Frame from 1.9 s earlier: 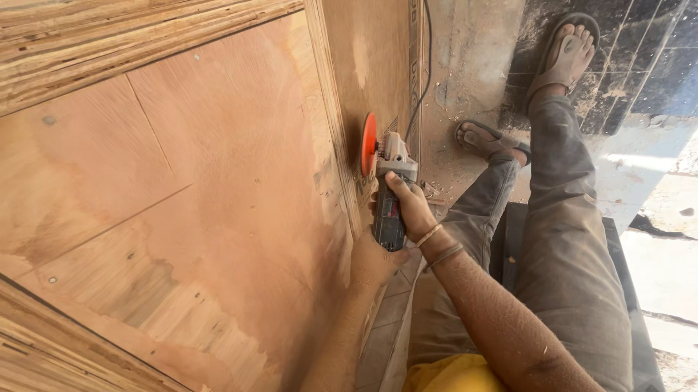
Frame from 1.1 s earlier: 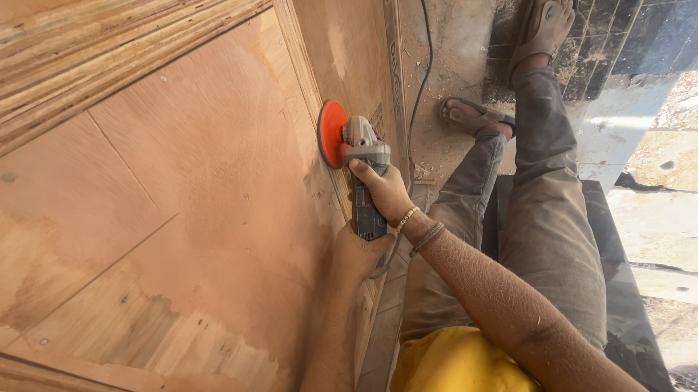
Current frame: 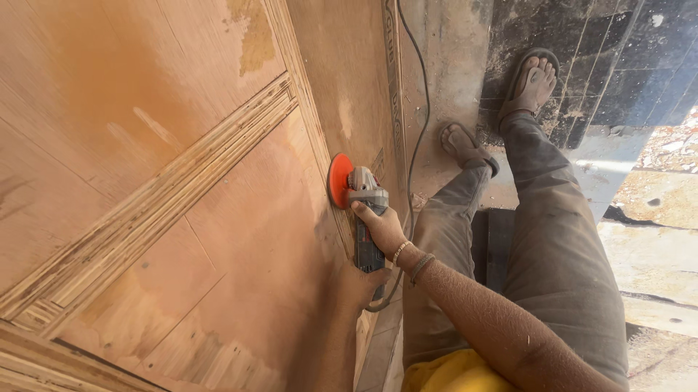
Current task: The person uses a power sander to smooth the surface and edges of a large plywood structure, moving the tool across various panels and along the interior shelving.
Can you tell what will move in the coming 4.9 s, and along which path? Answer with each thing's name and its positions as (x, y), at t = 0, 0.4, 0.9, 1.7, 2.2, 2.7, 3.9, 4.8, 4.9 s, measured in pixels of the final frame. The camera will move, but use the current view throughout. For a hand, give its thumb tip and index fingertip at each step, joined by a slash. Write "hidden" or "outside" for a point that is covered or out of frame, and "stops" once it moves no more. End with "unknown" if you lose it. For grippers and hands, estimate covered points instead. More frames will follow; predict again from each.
angle grinder with orange sanding disc: (366, 207) (369, 206) (368, 190) (370, 148) (350, 151) (342, 126) (348, 103) (331, 30) (327, 5)
left hand: (388, 272)/(378, 256) (388, 264)/(379, 253) (387, 250)/(381, 243) (391, 221)/(382, 211) (372, 228)/(366, 219) (367, 208)/(360, 199) (375, 182)/(369, 173) (369, 123)/(361, 121) (365, 113)/(357, 108)
right hand: (355, 199)/(356, 207) (354, 195)/(356, 204) (353, 180)/(356, 193) (359, 145)/(362, 155) (340, 148)/(342, 157) (329, 123)/(334, 141) (328, 90)/(334, 110) (309, 22)/(320, 54) outside/(312, 22)

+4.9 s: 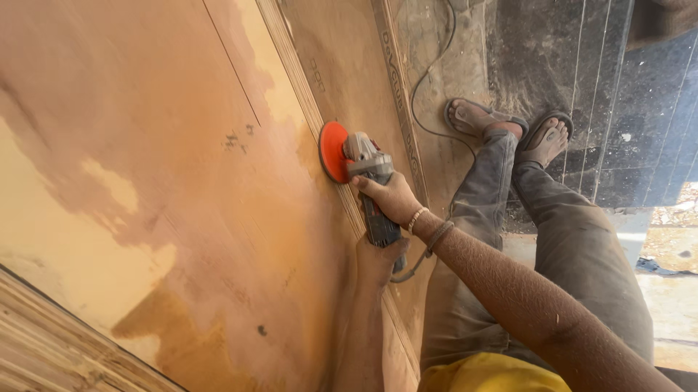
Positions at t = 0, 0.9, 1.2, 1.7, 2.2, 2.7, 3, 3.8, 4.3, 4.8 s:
angle grinder with orange sanding disc: (372, 179) (371, 211) (347, 153) (336, 131) (352, 163) (346, 108) (304, 32) (355, 25) outside outside
left hand: (406, 246)/(398, 239) (403, 273)/(394, 261) (379, 226)/(370, 214) (371, 207)/(363, 202) (381, 231)/(374, 222) (368, 175)/(361, 168) (350, 123)/(341, 120) (374, 76)/(370, 79) (377, 16)/(374, 20) outside/(375, 4)
right hand: (357, 179)/(362, 188) (356, 208)/(359, 207) (331, 154)/(336, 161) (320, 133)/(327, 141) (335, 160)/(340, 167) (327, 99)/(334, 119) (282, 29)/(297, 43) (338, 7)/(348, 44) outside outside

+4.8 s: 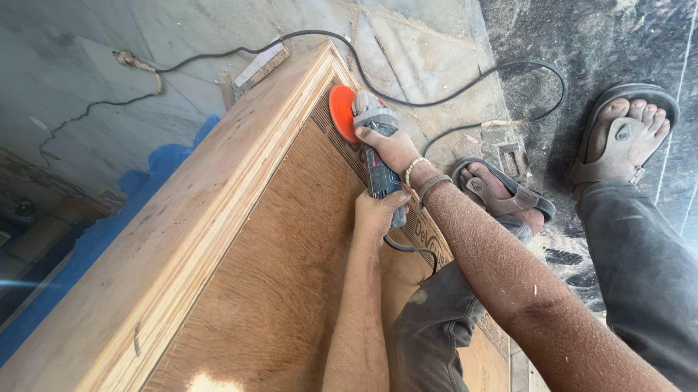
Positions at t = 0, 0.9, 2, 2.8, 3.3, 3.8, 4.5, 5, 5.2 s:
angle grinder with orange sanding disc: (375, 137) (368, 117) (400, 170) (422, 197) (651, 226) (622, 209) (429, 185) (431, 194) (432, 198)
left hand: (407, 194)/(402, 189) (399, 181)/(395, 176) (421, 225)/(417, 218) (450, 250)/(441, 240) (458, 243)/(455, 241) (580, 282)/(586, 221) (458, 226)/(449, 216) (455, 235)/(447, 226) (456, 239)/(448, 228)
right hand: (352, 125)/(360, 140) (348, 99)/(357, 119) (382, 155)/(392, 175) (410, 191)/(413, 195) (669, 202)/(621, 134) (596, 215)/(589, 163) (420, 180)/(422, 182) (419, 189)/(421, 190) (422, 196)/(424, 199)

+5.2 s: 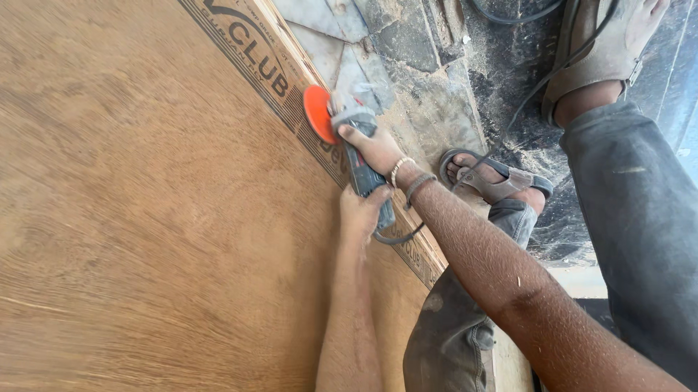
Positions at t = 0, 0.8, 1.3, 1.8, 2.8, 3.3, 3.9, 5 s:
angle grinder with orange sanding disc: (356, 135) (400, 208) (405, 219) (411, 233) (384, 205) (384, 199) (385, 205) (393, 220)
left hand: (389, 187)/(381, 177) (424, 250)/(419, 247) (426, 261)/(420, 252) (432, 276)/(426, 269) (405, 246)/(400, 241) (402, 242)/(399, 238) (406, 244)/(401, 239) (411, 259)/(405, 251)
right hand: (336, 126)/(346, 138) (386, 196)/(391, 204) (396, 209)/(398, 221) (403, 226)/(407, 239) (372, 199)/(376, 207) (372, 193)/(371, 197) (371, 198)/(377, 210) (382, 213)/(383, 214)

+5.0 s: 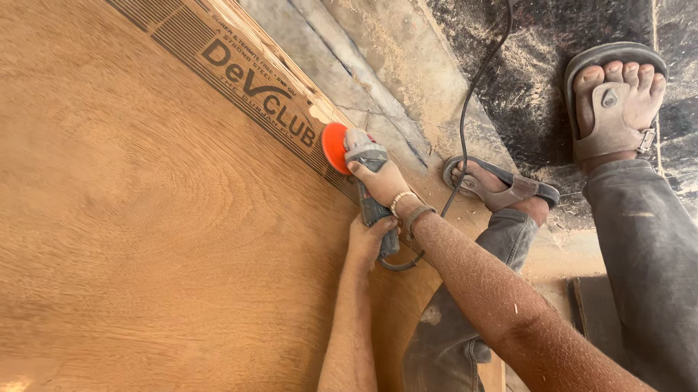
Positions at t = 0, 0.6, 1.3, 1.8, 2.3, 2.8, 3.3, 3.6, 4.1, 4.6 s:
angle grinder with orange sanding disc: (368, 172) (348, 145) (404, 205) (415, 206) (418, 200) (428, 214) (439, 237) (421, 215) (430, 220) (437, 228)
left hand: (393, 219)/(389, 211) (377, 194)/(373, 186) (427, 254)/(423, 246) (441, 252)/(437, 245) (445, 247)/(442, 239) (453, 261)/(448, 255) (462, 281)/(455, 270) (445, 254)/(440, 243) (450, 263)/(445, 255) (459, 273)/(453, 266)
right hand: (346, 161)/(357, 166) (323, 138)/(340, 147) (390, 198)/(398, 208) (400, 198)/(409, 206) (403, 194)/(414, 205) (414, 209)/(422, 219) (424, 226)/(432, 231) (404, 202)/(412, 203) (414, 212)/(421, 221) (423, 222)/(431, 235)

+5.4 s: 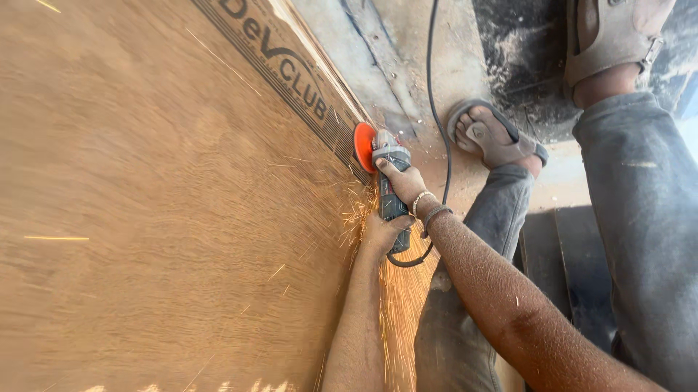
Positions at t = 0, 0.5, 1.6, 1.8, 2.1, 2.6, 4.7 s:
angle grinder with orange sanding disc: (390, 171) (397, 188) (407, 209) (413, 222) (412, 201) (422, 197) outside
left hand: (412, 221)/(407, 215) (417, 238)/(412, 230) (420, 256)/(417, 248) (428, 269)/(424, 262) (430, 249)/(424, 241) (447, 240)/(439, 234) (451, 318)/(429, 284)
right hand: (373, 156)/(382, 175) (383, 175)/(390, 193) (396, 197)/(400, 205) (404, 210)/(408, 214) (400, 191)/(403, 206) (406, 186)/(416, 200) outside/(687, 222)

